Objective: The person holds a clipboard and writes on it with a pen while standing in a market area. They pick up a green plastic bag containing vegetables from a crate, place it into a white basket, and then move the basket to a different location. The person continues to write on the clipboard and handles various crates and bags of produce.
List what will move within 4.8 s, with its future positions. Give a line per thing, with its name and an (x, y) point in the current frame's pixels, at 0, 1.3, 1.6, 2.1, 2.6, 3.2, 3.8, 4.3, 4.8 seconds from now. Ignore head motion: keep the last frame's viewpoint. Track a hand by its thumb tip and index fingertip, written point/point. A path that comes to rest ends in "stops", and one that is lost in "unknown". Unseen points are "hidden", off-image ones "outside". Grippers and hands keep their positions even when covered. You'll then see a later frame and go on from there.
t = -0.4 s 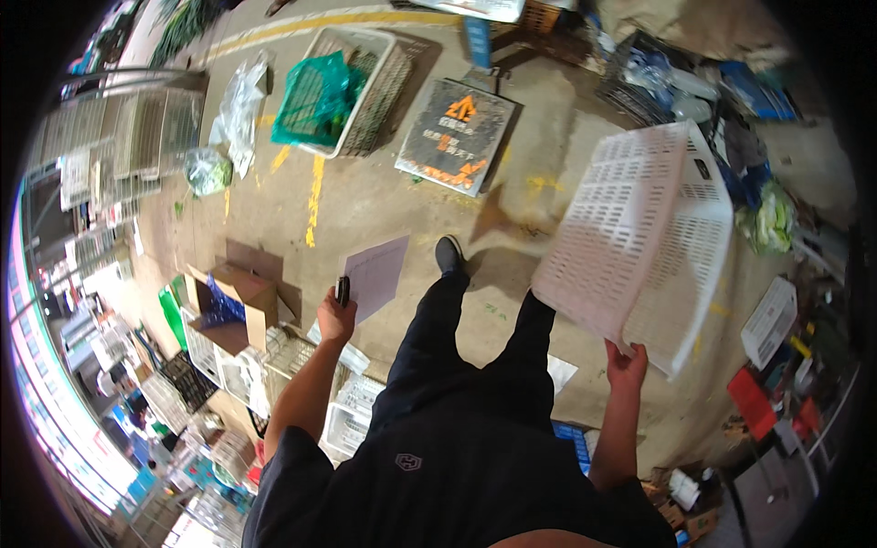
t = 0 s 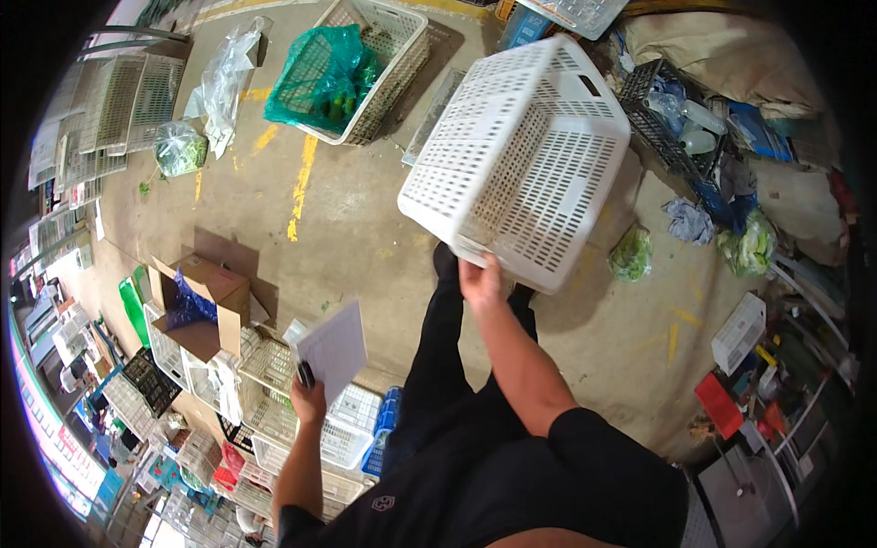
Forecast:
white plastic basket: (515, 162) (483, 131) (500, 138) stops
clipboard with paper: (333, 352) (343, 331) (352, 321) (400, 251) (357, 289) (335, 422) (352, 422) (309, 433) (260, 453)
black pen: (306, 374) (316, 377) (327, 387) (370, 332) (346, 361) (332, 430) (356, 443) (337, 459) (292, 476)
left hand: (316, 384)/(308, 377) (323, 375)/(319, 366) (335, 383)/(332, 383) (376, 318)/(372, 313) (351, 350)/(346, 344) (331, 428)/(334, 418) (351, 438)/(344, 428) (329, 455)/(323, 441) (279, 470)/(275, 458)
right hand: (484, 251)/(487, 237) (563, 109)/(583, 106) (569, 35)/(584, 44) (563, 68)/(565, 69) (381, 380)/(386, 369) (350, 443)/(332, 437) (378, 417)/(339, 407) (319, 425)/(283, 420) (252, 446)/(234, 438)

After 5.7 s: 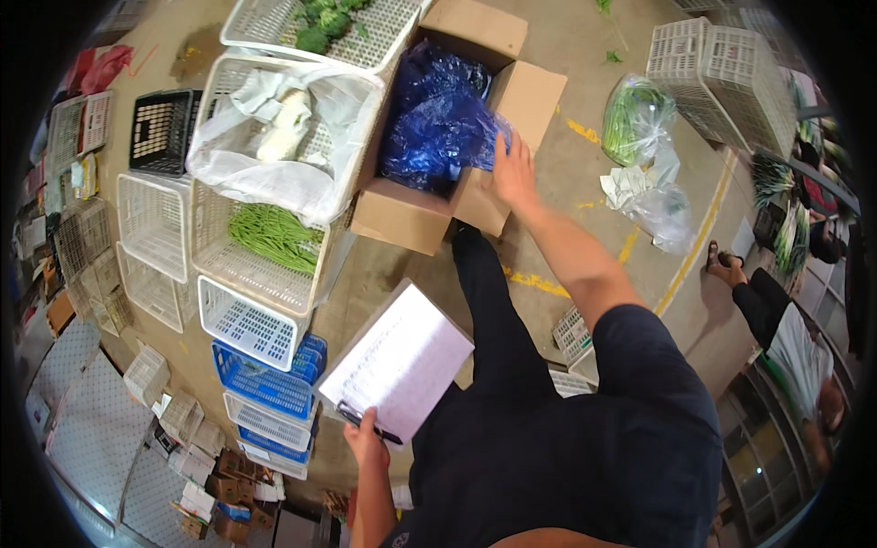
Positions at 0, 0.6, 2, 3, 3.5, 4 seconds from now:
clipboard with paper: (396, 362) (413, 364) (397, 372) (362, 365) (300, 234) (416, 213)
black pen: (370, 426) (389, 430) (392, 437) (358, 424) (263, 290) (335, 235)
blue plastic bag of produce: (436, 121) (431, 119) (422, 132) (535, 227) outside hidden
left hand: (372, 417)/(359, 406) (391, 416)/(383, 409) (389, 420)/(379, 413) (354, 411)/(343, 399) (262, 284)/(258, 271) (344, 221)/(347, 207)
right hand: (487, 186)/(503, 139) (464, 198)/(465, 199) (504, 129)/(507, 142) (829, 175)/(797, 189) outside unknown

